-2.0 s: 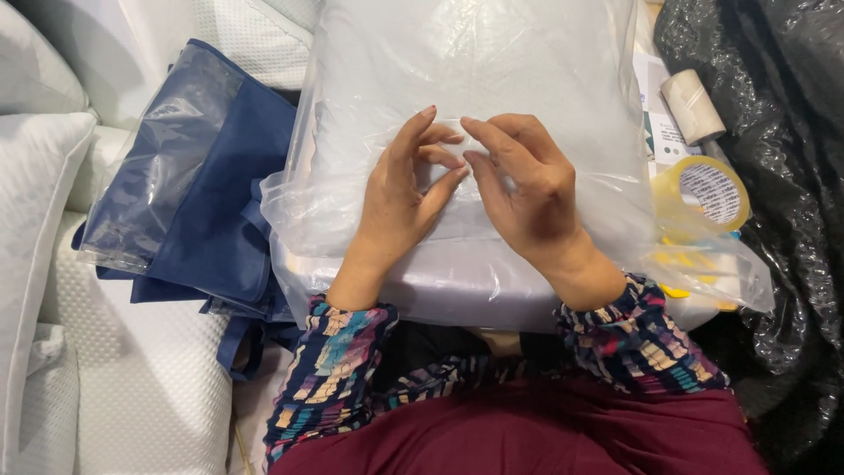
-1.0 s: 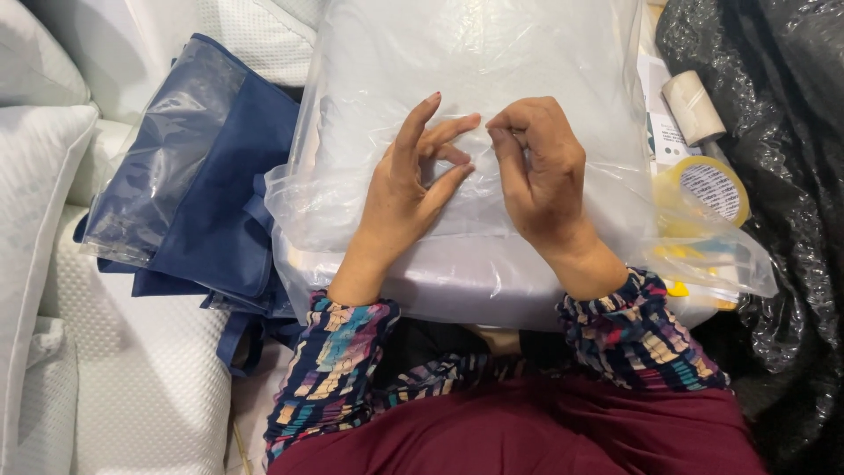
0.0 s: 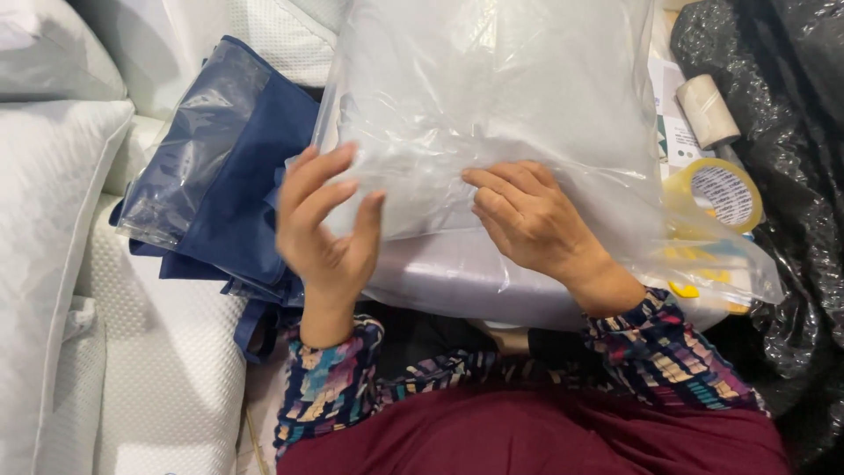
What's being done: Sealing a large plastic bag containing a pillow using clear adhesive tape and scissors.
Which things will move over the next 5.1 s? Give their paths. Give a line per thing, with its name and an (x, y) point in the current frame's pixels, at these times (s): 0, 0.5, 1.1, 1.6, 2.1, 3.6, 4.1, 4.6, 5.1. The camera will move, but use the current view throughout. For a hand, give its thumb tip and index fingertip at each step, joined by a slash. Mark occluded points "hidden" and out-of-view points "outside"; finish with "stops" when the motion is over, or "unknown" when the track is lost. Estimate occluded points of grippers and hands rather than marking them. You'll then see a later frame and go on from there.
clear plastic bag containing a white pillow: (491, 132) (487, 140) (491, 138) (488, 139) (484, 140) (488, 141) (489, 134) (514, 133) (511, 125)
left hand: (391, 190)/(358, 186) (371, 207)/(326, 178) (352, 189)/(370, 184) (360, 174)/(366, 166) (354, 172)/(363, 164) (376, 174)/(363, 165) (373, 174)/(359, 167) (365, 159)/(361, 157) (614, 219)/(615, 211)
right hand: (470, 199)/(479, 200) (472, 202)/(480, 202) (471, 202)/(477, 201) (474, 193)/(471, 188) (366, 152)/(375, 155) (389, 133)/(380, 122) (401, 144)/(400, 127) (656, 245)/(702, 199) (704, 268)/(760, 201)

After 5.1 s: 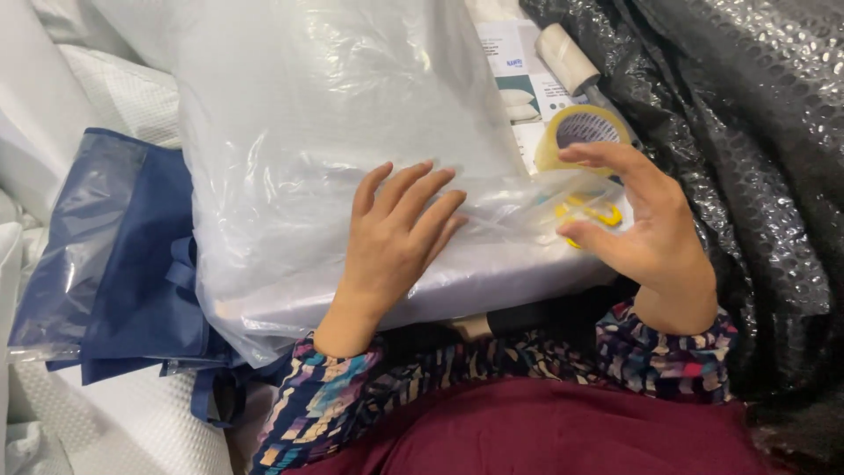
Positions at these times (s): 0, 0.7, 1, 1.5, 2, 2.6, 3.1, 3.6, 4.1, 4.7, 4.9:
roll of clear adhesive tape: (584, 139) (584, 139) (584, 139) (584, 139) (583, 143) (583, 150) (595, 181) (622, 211) (542, 276) (466, 306) (462, 308)
clear plastic bag containing a white pillow: (350, 145) (345, 134) (348, 134) (340, 134) (356, 185) stops
left hand: (462, 206)/(455, 200) (479, 219)/(462, 214) (468, 179)/(461, 176) (467, 184)/(482, 188) (551, 184)/(559, 190) (564, 186)/(574, 161) (568, 215)/(574, 184) (579, 220)/(592, 200) (545, 312)/(531, 234) (475, 350)/(456, 268) (473, 353)/(452, 270)
right hand: (559, 225)/(577, 150) (569, 174)/(553, 174) (589, 145)/(599, 133) (533, 146)/(549, 144) (578, 170)/(589, 141) (587, 168)/(598, 146) (653, 192)/(625, 164) (658, 245)/(651, 218) (560, 321)/(566, 287) (497, 333)/(499, 296) (455, 338)/(455, 315)

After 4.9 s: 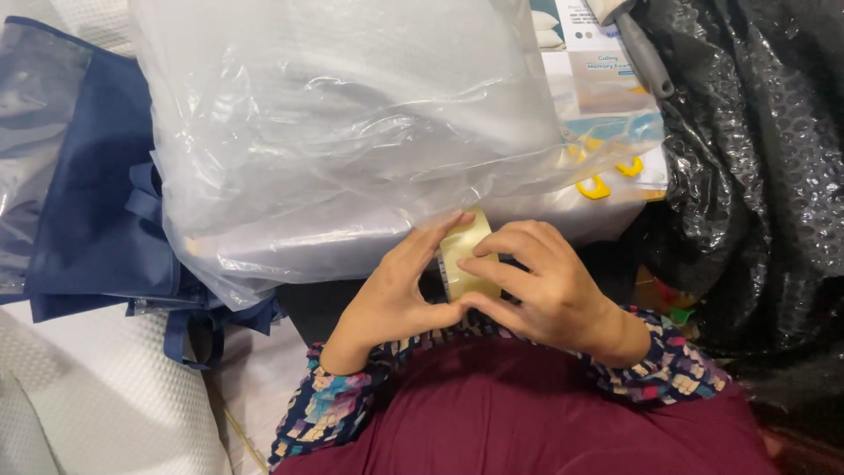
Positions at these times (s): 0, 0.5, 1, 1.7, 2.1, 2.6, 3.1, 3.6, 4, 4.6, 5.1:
roll of clear adhesive tape: (468, 256) (455, 257) (459, 263) (454, 222) stops
left hand: (476, 305)/(463, 212) (470, 294)/(463, 212) (466, 293)/(458, 209) (461, 255)/(457, 223) (458, 254)/(452, 246) (456, 250)/(450, 247) (448, 249)/(453, 243) (458, 261)/(454, 251) (459, 261)/(455, 251) stops
right hand: (460, 289)/(462, 263) (451, 264)/(457, 258) (462, 246)/(454, 243) (487, 231)/(480, 236) (477, 235)/(476, 232) (470, 244)/(474, 243) (493, 255)/(496, 210) (482, 250)/(466, 245) (484, 253)/(465, 248) (480, 254)/(471, 253) (477, 254)/(470, 250)

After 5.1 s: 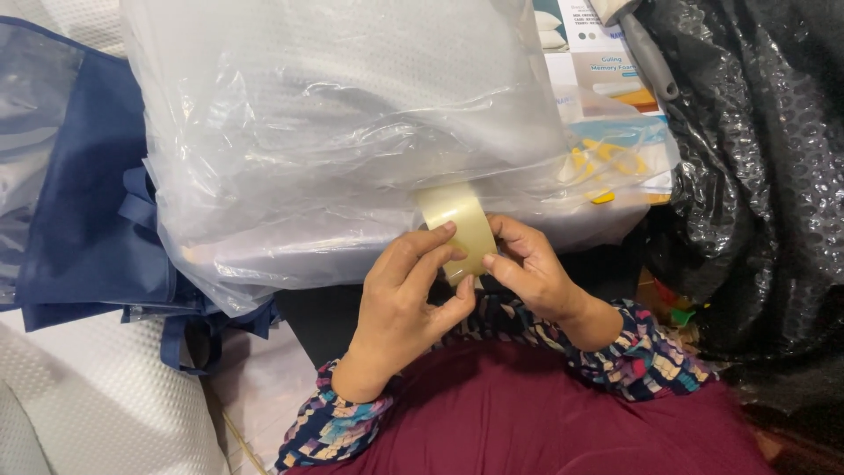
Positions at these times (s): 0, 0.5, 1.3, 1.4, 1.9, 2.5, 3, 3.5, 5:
left hand: (468, 272)/(460, 256) (466, 271)/(460, 250) (463, 273)/(460, 242) (464, 273)/(461, 242) (461, 274)/(461, 237) stops
right hand: (480, 261)/(473, 257) (472, 270)/(467, 251) (467, 265)/(457, 242) (470, 273)/(460, 243) (462, 280)/(455, 241) (452, 275)/(449, 241) (461, 269)/(451, 239) (472, 274)/(457, 237) (493, 250)/(468, 245)

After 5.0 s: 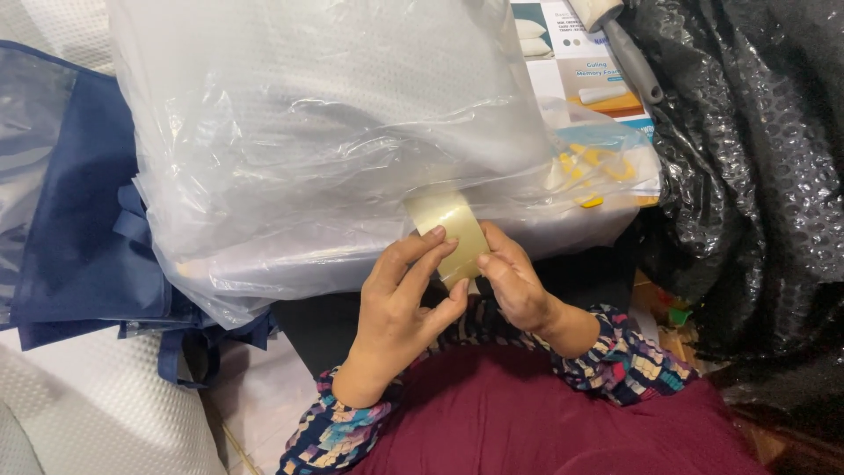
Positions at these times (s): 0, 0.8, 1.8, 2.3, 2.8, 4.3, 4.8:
left hand: (464, 278)/(454, 243) (464, 277)/(454, 242) (461, 275)/(450, 230) (460, 276)/(452, 233) (455, 278)/(448, 247) (452, 273)/(446, 250) (455, 262)/(449, 252)
right hand: (482, 257)/(458, 252) (485, 257)/(455, 253) (455, 283)/(459, 250) (449, 271)/(454, 248) (470, 272)/(493, 224) (451, 266)/(455, 264) (477, 269)/(488, 207)

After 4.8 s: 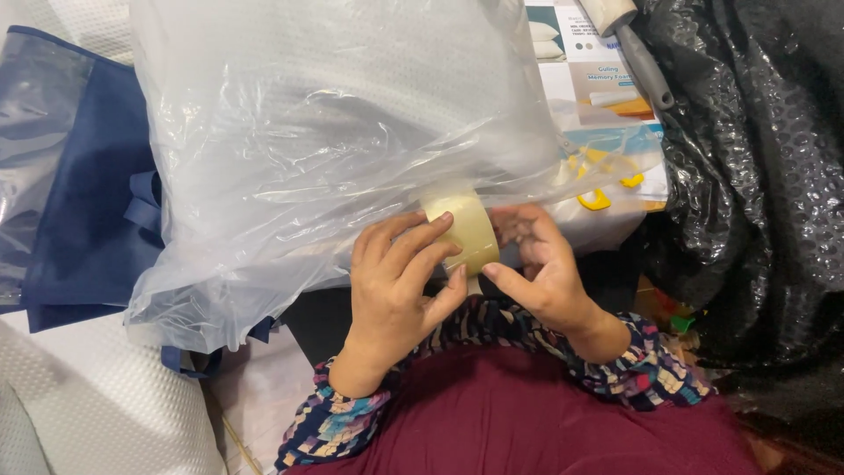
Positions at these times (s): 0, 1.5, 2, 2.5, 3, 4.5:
left hand: (462, 259)/(456, 249) (475, 268)/(464, 244) (475, 271)/(464, 247) (474, 272)/(464, 244) (471, 272)/(465, 244) (466, 279)/(455, 234)
right hand: (482, 268)/(495, 206) (489, 258)/(468, 247) (490, 259)/(472, 250) (481, 264)/(470, 253) (474, 271)/(474, 253) (453, 278)/(462, 248)

